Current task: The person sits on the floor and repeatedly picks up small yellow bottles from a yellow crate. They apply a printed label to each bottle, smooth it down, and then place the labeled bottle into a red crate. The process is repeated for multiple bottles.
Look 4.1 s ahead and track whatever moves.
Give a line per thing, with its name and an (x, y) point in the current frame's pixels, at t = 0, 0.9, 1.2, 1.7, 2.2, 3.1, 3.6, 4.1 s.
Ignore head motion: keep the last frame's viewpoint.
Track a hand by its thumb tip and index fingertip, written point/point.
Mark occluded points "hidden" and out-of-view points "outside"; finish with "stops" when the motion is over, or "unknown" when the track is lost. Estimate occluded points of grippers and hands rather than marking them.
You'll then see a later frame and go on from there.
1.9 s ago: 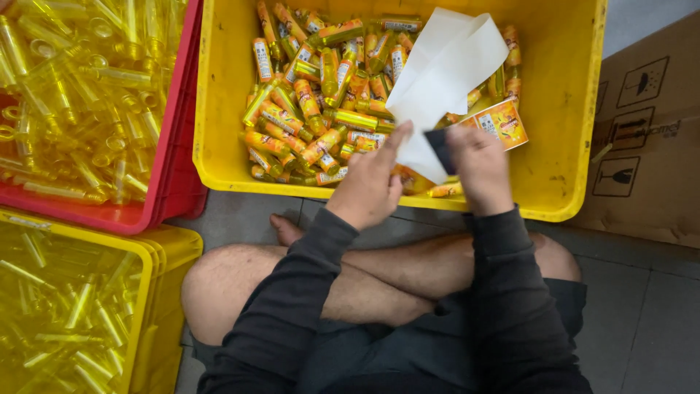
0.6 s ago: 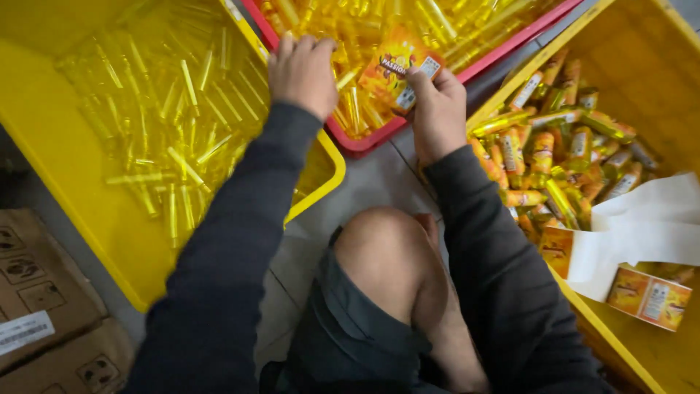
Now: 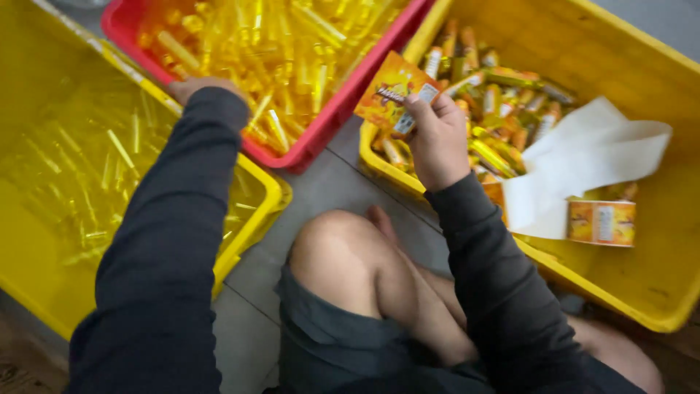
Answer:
orange printed label: (396, 95) outside (699, 267) outside (681, 244) (679, 240) (677, 240) (654, 239)
small yellow bottle: hidden (613, 231) (644, 217) (642, 212) (651, 214) (648, 216) (624, 217) (610, 219)
left hand: (228, 94)/(222, 95) (536, 219)/(529, 199) (553, 221)/(552, 196) (545, 198)/(553, 182) (562, 204)/(546, 183) (558, 202)/(549, 180) (540, 204)/(539, 181) (520, 202)/(530, 182)
right hand: (412, 95)/(411, 96) (624, 248)/(635, 235) (612, 247)/(625, 231) (602, 231)/(604, 219) (590, 233)/(590, 223) (584, 225)/(579, 223) stops

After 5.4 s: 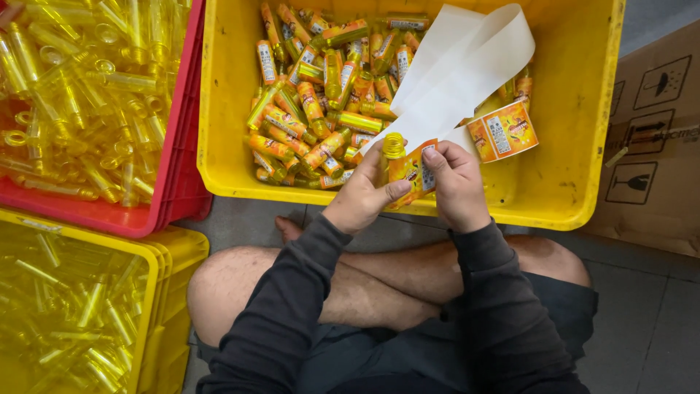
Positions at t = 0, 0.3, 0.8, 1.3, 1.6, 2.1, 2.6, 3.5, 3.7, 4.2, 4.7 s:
orange printed label: (412, 175) (411, 174) (413, 170) (404, 162) (403, 162) (271, 76) stops
small yellow bottle: (398, 167) (407, 169) (410, 164) (400, 159) (397, 162) (276, 77) stops
white label backing strip: (456, 74) (456, 74) (456, 74) (456, 74) (456, 74) (456, 74) (435, 82) (456, 73) stops
orange printed label: hidden hidden hidden hidden hidden (380, 183) (389, 170) (405, 150) (401, 155) (399, 171) (398, 169)
left hand: (405, 186)/(400, 139) (414, 191)/(408, 141) (411, 180)/(406, 143) (400, 164)/(401, 140) (391, 170)/(384, 153) (376, 166)/(357, 115) (400, 181)/(401, 163) (395, 169)/(395, 118) (398, 177)/(399, 120) (398, 185)/(399, 122) (394, 181)/(383, 115)
right hand: (431, 149)/(426, 164) (430, 148)/(427, 167) (429, 149)/(430, 163) (400, 171)/(411, 146) (404, 172)/(410, 153) (392, 165)/(428, 136) (418, 164)/(434, 148) (403, 167)/(405, 152) (407, 165)/(408, 161) (415, 181)/(409, 169) (407, 172)/(406, 158)

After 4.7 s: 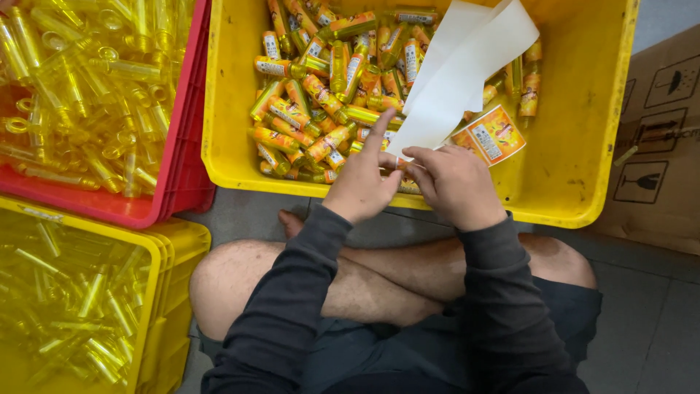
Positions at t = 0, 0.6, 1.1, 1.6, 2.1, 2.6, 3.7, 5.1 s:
white label backing strip: (462, 71) (457, 69) (466, 68) (461, 79) (479, 69) stops
orange printed label: (400, 164) (399, 167) (404, 164) (397, 185) (175, 193) (128, 131) (471, 167) (440, 176)
left hand: (396, 176)/(386, 109) (398, 178)/(399, 124) (399, 180)/(407, 127) (373, 175)/(367, 119) (154, 215)/(104, 185) (125, 145)/(108, 120) (412, 171)/(396, 138) (386, 161)/(394, 134)
right hand: (410, 167)/(409, 153) (414, 168)/(411, 168) (413, 172)/(414, 169) (546, 165)/(558, 165) (186, 255)/(173, 168) (129, 133)/(138, 134) (489, 176)/(486, 172) (444, 173)/(445, 165)

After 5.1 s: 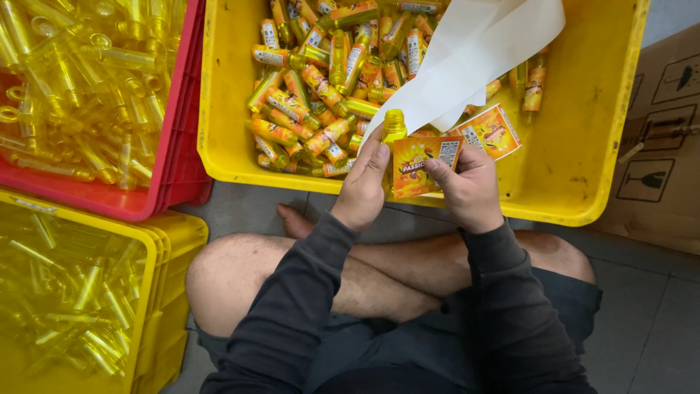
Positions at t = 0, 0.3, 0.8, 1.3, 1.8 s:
left hand: (370, 150)/(379, 123) (372, 150)/(384, 122) (373, 154)/(387, 125) (416, 196)/(394, 123) (380, 146)/(409, 127)
right hand: (428, 163)/(430, 155) (426, 165)/(428, 157) (423, 164)/(426, 160) (442, 145)/(437, 161) (430, 150)/(429, 167)

